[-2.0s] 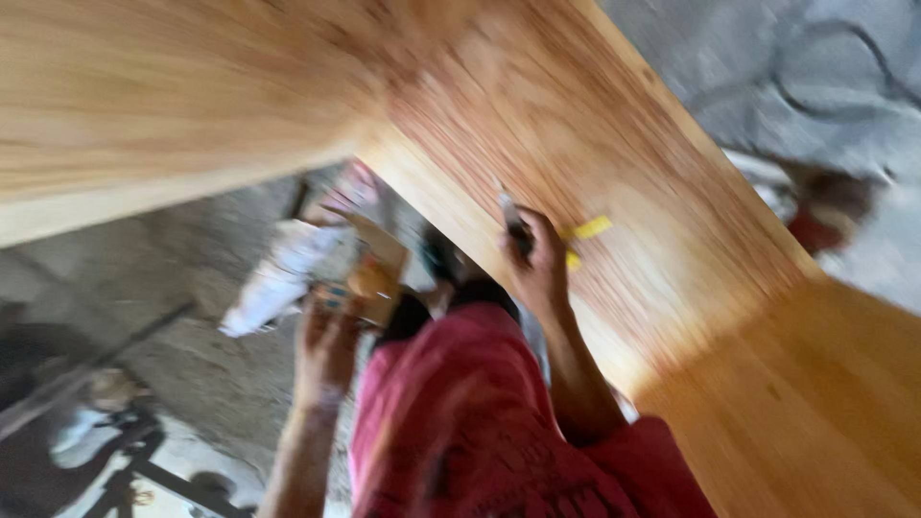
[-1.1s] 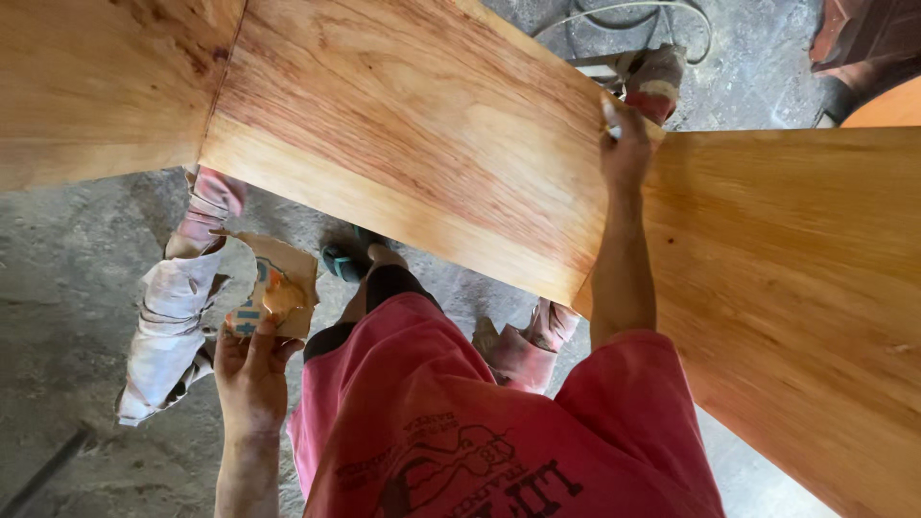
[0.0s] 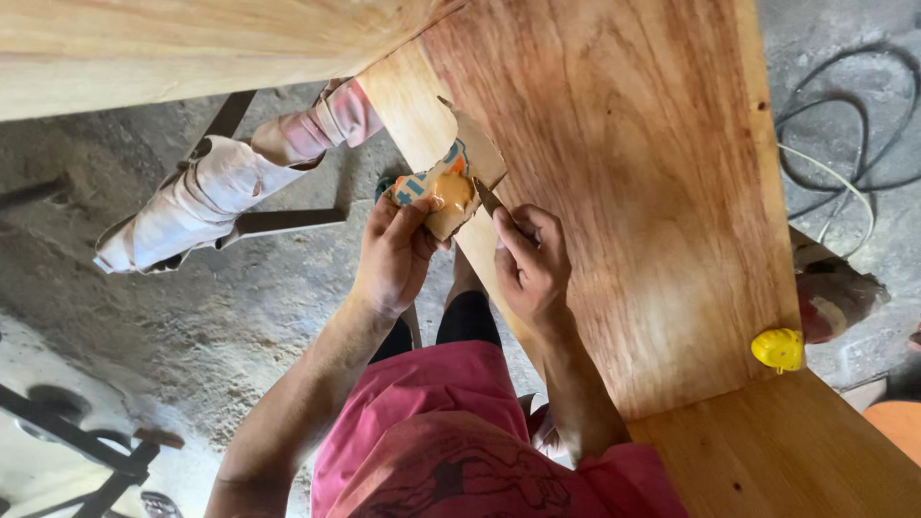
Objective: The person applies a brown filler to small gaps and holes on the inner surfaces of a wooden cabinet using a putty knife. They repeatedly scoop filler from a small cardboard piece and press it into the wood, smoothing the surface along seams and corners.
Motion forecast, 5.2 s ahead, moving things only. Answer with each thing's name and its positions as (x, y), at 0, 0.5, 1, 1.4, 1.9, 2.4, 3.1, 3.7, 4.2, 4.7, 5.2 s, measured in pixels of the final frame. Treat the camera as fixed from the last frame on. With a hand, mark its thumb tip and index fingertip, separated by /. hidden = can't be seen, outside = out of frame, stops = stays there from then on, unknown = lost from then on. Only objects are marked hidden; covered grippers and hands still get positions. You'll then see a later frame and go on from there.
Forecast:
small putty knife: (495, 209) (493, 229) (496, 236) (504, 226) (621, 91) outside outside outside outside outside outside
cardboard piece with brown filler: (452, 184) (443, 184) (447, 213) (428, 220) (432, 257) (430, 249) (432, 247) stops
left hand: (421, 200)/(430, 185) (411, 201)/(423, 190) (416, 233)/(429, 219) (397, 246)/(406, 229) (402, 273)/(405, 254) (402, 269)/(404, 250) (406, 271)/(405, 248) stops
right hand: (507, 234)/(500, 208) (510, 262)/(492, 230) (495, 235)/(499, 238) (512, 236)/(514, 224) (621, 117)/(642, 97) (626, 36)/(650, 2) (607, 20)/outside (612, 19)/outside (617, 21)/outside (617, 31)/outside (627, 28)/outside

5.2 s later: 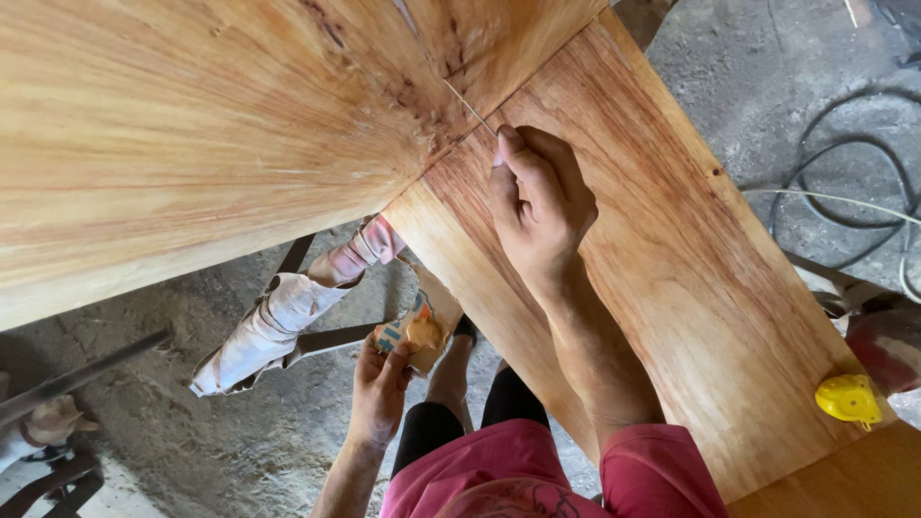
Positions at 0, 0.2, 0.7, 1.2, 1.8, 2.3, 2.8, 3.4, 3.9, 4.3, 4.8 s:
small putty knife: (485, 125) (483, 128) (479, 137) (505, 179) (485, 148) (465, 144) (466, 143) (466, 155) (461, 152) (469, 158) (455, 144)
cardboard piece with brown filler: (424, 324) (425, 324) (422, 320) (440, 292) (474, 211) (501, 208) (500, 207) (462, 219) stops
left hand: (398, 346)/(400, 327) (398, 344)/(399, 326) (396, 342)/(398, 323) (416, 316)/(419, 304) (472, 223)/(460, 228) stops
right hand: (508, 153)/(506, 134) (507, 161)/(501, 143) (501, 170)/(494, 152) (509, 189)/(516, 180) (494, 165)/(504, 164) (476, 163)/(487, 158) (475, 162)/(486, 157) (479, 181)/(485, 176) (475, 182)/(479, 175) (481, 186)/(489, 184) (467, 164)/(474, 160)

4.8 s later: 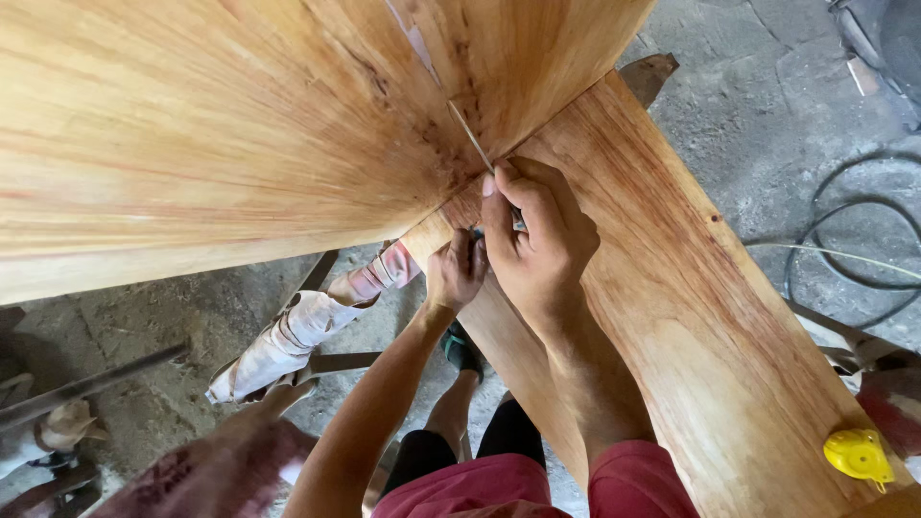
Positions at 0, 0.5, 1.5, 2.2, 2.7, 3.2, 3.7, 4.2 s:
small putty knife: (484, 158) (484, 158) (496, 165) (523, 152) (513, 145) (507, 147) (505, 146) (514, 151)
cardboard piece with brown filler: (479, 233) (478, 234) (484, 229) (511, 242) (510, 240) (505, 239) stops
right hand: (493, 178)/(501, 174) (490, 177)/(501, 174) (505, 196)/(513, 193) (539, 174)/(544, 168) (524, 166)/(531, 162) (515, 166)/(526, 161) (515, 165)/(525, 160) (526, 181)/(533, 178)

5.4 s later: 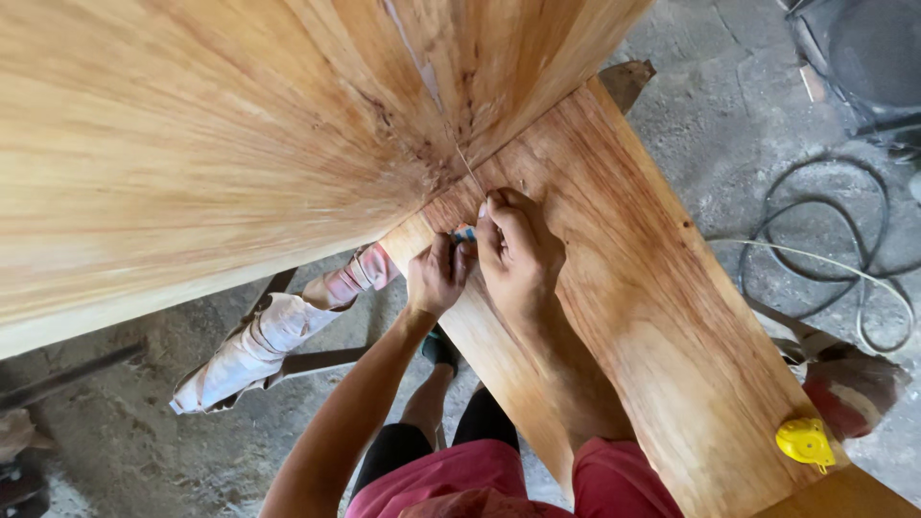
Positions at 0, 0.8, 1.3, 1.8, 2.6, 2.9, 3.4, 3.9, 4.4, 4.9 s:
small putty knife: (478, 187) (492, 166) (487, 189) (472, 188) (469, 188) (462, 186) (482, 190) (480, 189) (475, 188) (499, 208)
cardboard piece with brown filler: (468, 236) (474, 249) (451, 245) (497, 241) (494, 246) (493, 248) (499, 244) (501, 251) (499, 252) (502, 243)
left hand: (464, 246)/(453, 246) (461, 247)/(449, 250) (455, 250)/(445, 250) (452, 273)/(445, 257) (450, 275)/(439, 251) (447, 274)/(434, 258) stops
right hand: (485, 210)/(491, 207) (504, 189)/(509, 179) (487, 213)/(496, 204) (473, 208)/(484, 198) (468, 208)/(478, 200) (460, 210)/(472, 202) (481, 214)/(490, 205) (478, 212)/(490, 204) (471, 209)/(482, 203) (493, 227)/(501, 221)

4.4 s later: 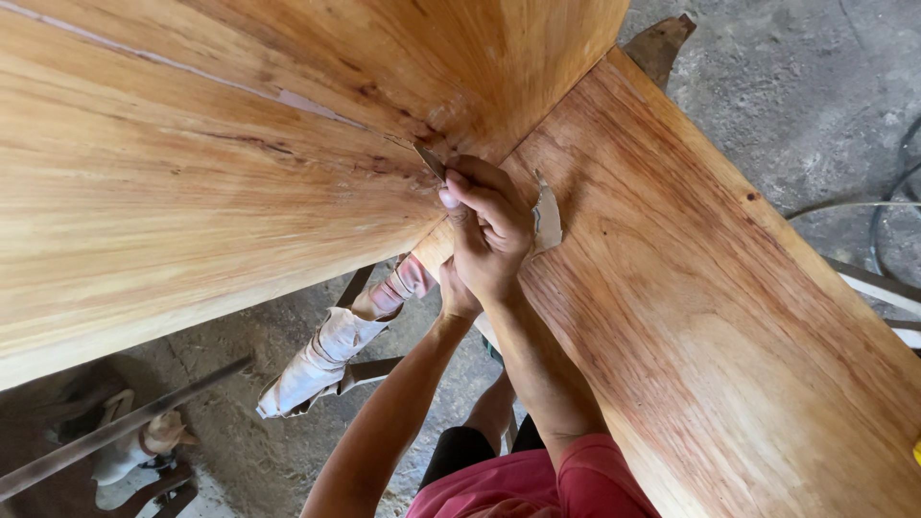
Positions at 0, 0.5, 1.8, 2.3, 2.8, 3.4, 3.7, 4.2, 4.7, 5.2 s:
small putty knife: (437, 170) (465, 185) (422, 180) (459, 153) (468, 141) (462, 145) (455, 159) (468, 159) (473, 160) (506, 175)
cardboard piece with brown filler: (544, 220) (546, 209) (546, 204) (522, 229) (534, 222) (530, 223) stops
left hand: (498, 260)/(486, 237) (500, 255)/(484, 240) (493, 245)/(487, 240) (503, 234)/(493, 238) stops
right hand: (441, 192)/(447, 185) (464, 207)/(468, 198) (442, 201)/(439, 199) (484, 165)/(482, 160) (491, 150)/(485, 145) (480, 152)/(475, 150) (477, 166)/(474, 166) (490, 166)/(487, 163) (495, 175)/(489, 168) (517, 188)/(519, 182)

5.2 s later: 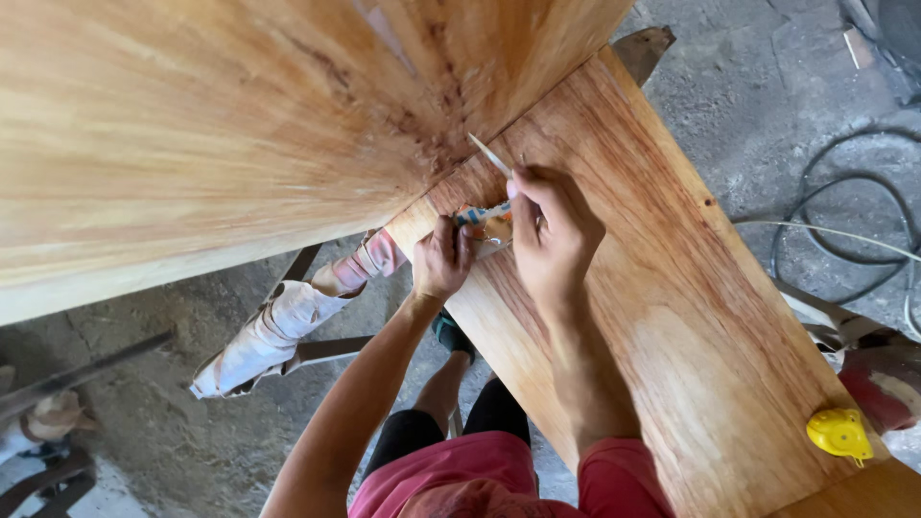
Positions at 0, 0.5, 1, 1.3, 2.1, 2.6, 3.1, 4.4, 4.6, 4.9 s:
small putty knife: (504, 168) (513, 133) (492, 157) (491, 151) (481, 154) (473, 149) (521, 148) (515, 137) (502, 135) (516, 144)
cardboard piece with brown filler: (492, 226) (527, 218) (525, 221) (529, 223) (524, 221) (540, 221) (543, 222) (541, 218) (537, 225) (539, 238)
left hand: (465, 227)/(457, 231) (468, 238)/(462, 229) (476, 250)/(469, 227) (481, 252)/(473, 230) (475, 257)/(464, 228) (456, 210)/(469, 195) (480, 231)/(478, 214) (479, 249)/(467, 233) (474, 250)/(465, 234) (473, 248)/(464, 241)
right hand: (512, 183)/(517, 176) (505, 167)/(524, 149) (495, 181)/(511, 172) (490, 176)/(506, 169) (477, 178)/(492, 171) (467, 174)/(482, 170) (510, 175)/(520, 164) (523, 151)/(534, 145) (515, 154)/(529, 144) (523, 158)/(538, 152)

